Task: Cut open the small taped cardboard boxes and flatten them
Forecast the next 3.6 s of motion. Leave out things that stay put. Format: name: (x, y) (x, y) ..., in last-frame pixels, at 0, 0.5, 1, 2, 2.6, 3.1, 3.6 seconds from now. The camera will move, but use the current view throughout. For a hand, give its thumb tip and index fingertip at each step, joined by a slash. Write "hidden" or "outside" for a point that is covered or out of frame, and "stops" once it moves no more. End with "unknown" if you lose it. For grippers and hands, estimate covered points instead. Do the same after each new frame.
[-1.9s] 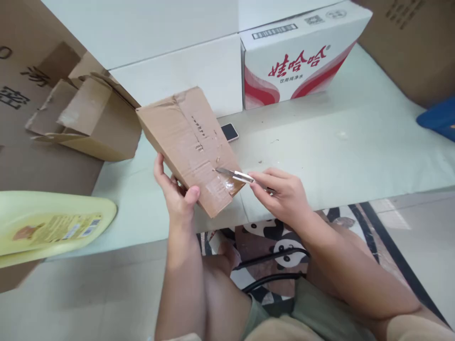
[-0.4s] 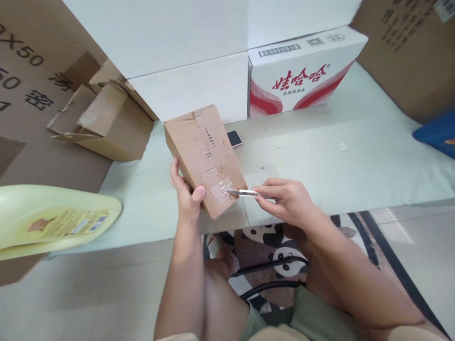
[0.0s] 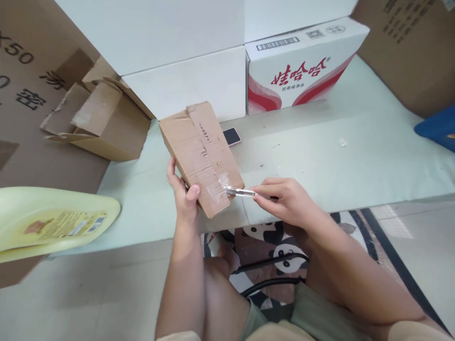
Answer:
small taped cardboard box: (201, 158) (202, 157) (209, 153) (210, 154) (222, 165) (232, 170) (240, 171)
white utility knife: (250, 193) (253, 194) (254, 190) (256, 190) (274, 165) hidden hidden
left hand: (199, 191)/(175, 157) (194, 187)/(175, 158) (195, 186)/(181, 159) (194, 185)/(188, 160) (185, 183)/(203, 175) (194, 189)/(204, 167) (189, 176)/(202, 174)
right hand: (255, 196)/(245, 196) (262, 196)/(254, 198) (259, 194)/(250, 192) (262, 193)/(254, 192) (276, 172)/(273, 158) (266, 175)/(272, 149) (287, 174)/(282, 157)

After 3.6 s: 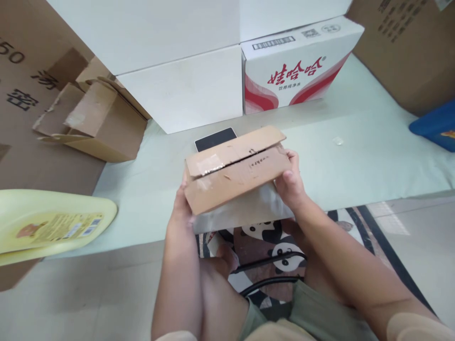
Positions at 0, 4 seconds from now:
small taped cardboard box: (237, 170) (250, 231)
left hand: (186, 176)/(199, 174) (207, 182)/(202, 190)
right hand: (284, 173)/(279, 157) (272, 174)/(274, 180)

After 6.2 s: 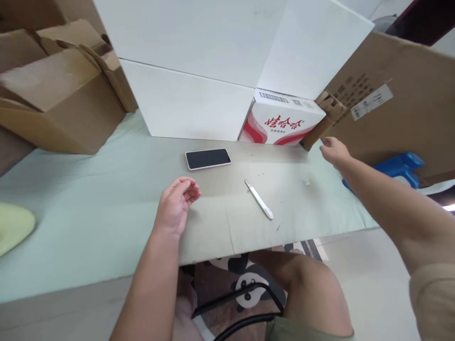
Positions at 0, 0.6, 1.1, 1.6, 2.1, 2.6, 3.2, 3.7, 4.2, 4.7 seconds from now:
small taped cardboard box: (60, 104) (60, 104) (85, 119) (205, 209) (212, 209) (194, 186) (198, 176) (177, 170) (183, 182) (183, 185)
white utility knife: (259, 200) (259, 200) (259, 200) (259, 200) (259, 200) (259, 200) (259, 200) (261, 197) (267, 192) (267, 192)
left hand: (191, 180)/(190, 185) (97, 209)/(85, 208) (42, 223)/(29, 226) (89, 210)/(155, 199) (198, 196)/(182, 174) unknown
right hand: (319, 147)/(318, 140) (49, 148)/(33, 144) (76, 151)/(67, 154) (255, 233)/(246, 233) (279, 227)/(267, 214) (257, 233)/(239, 205) (268, 236)/(254, 203) (262, 202)/(261, 203) (277, 198)/(267, 208) (275, 200)/(264, 203)

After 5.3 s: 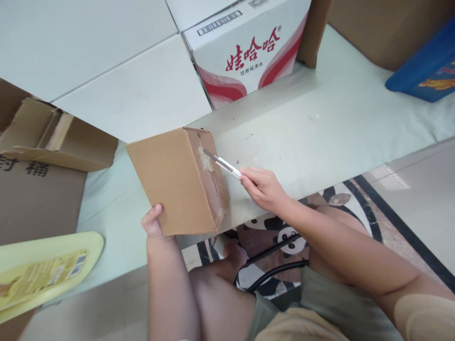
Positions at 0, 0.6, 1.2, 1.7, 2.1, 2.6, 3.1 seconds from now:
small taped cardboard box: (179, 181) (180, 182) (178, 181) (164, 173) (180, 169) (204, 162) (195, 168)
white utility knife: (229, 168) (224, 174) (224, 183) (229, 179) (245, 166) (254, 166) (254, 166)
left hand: (160, 204)/(159, 183) (160, 203)/(162, 186) (156, 201)/(162, 186) (143, 200)/(151, 187) unknown
right hand: (240, 177)/(236, 185) (234, 187)/(237, 199) (234, 198)/(233, 207) (241, 188)/(234, 193) (246, 174)/(245, 166) (240, 196)/(228, 161) (230, 192)/(223, 170)

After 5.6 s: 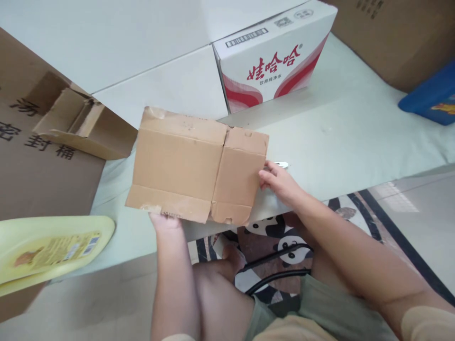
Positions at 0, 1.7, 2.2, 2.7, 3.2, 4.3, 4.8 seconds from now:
small taped cardboard box: (199, 168) (318, 50) stops
small taped cardboard box: (87, 126) (87, 126) (87, 126) (87, 126) (87, 126) (90, 129) (133, 173)
smartphone with black screen: (188, 149) (188, 149) (187, 152) (190, 152) (200, 149) hidden hidden
left hand: (146, 182)/(175, 179) (163, 177)/(171, 177) (147, 190)/(158, 188) (140, 190)/(150, 189) (137, 193)/(147, 192) (114, 208)/(124, 205) (76, 241)/(78, 243)
right hand: (257, 171)/(255, 168) (334, 62)/(341, 43) (222, 151)/(212, 143) (206, 159)/(191, 142) (205, 159)/(198, 144) (94, 159)/(90, 150) (140, 181)/(138, 173)

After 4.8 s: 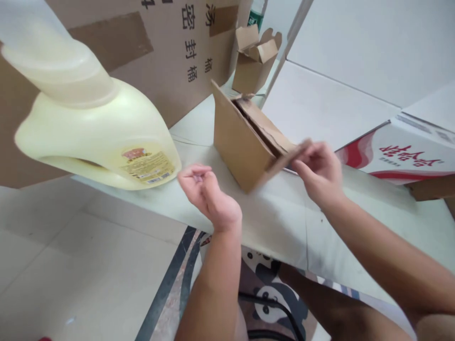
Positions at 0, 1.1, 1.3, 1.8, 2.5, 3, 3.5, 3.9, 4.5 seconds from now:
small taped cardboard box: (252, 140) (294, 210) (291, 209) (304, 199) (293, 197) (295, 198) (294, 164) (310, 164) (283, 155)
white utility knife: (345, 224) (345, 224) (345, 224) (345, 224) (345, 224) (345, 224) (345, 224) (345, 224) (333, 214)
left hand: (209, 170)/(207, 173) (290, 165)/(293, 175) (285, 167)/(290, 175) (283, 168)/(289, 176) (298, 171)/(280, 157) (284, 173)/(297, 170) (289, 164)/(286, 167) (306, 182)/(290, 184) (299, 171)/(297, 167)
right hand: (291, 161)/(298, 154) (385, 258)/(380, 259) (377, 254)/(368, 241) (395, 251)/(420, 222) (374, 236)/(370, 219) (373, 236)/(368, 215) (391, 260)/(359, 216) (398, 260)/(373, 225) (353, 222)/(346, 209)

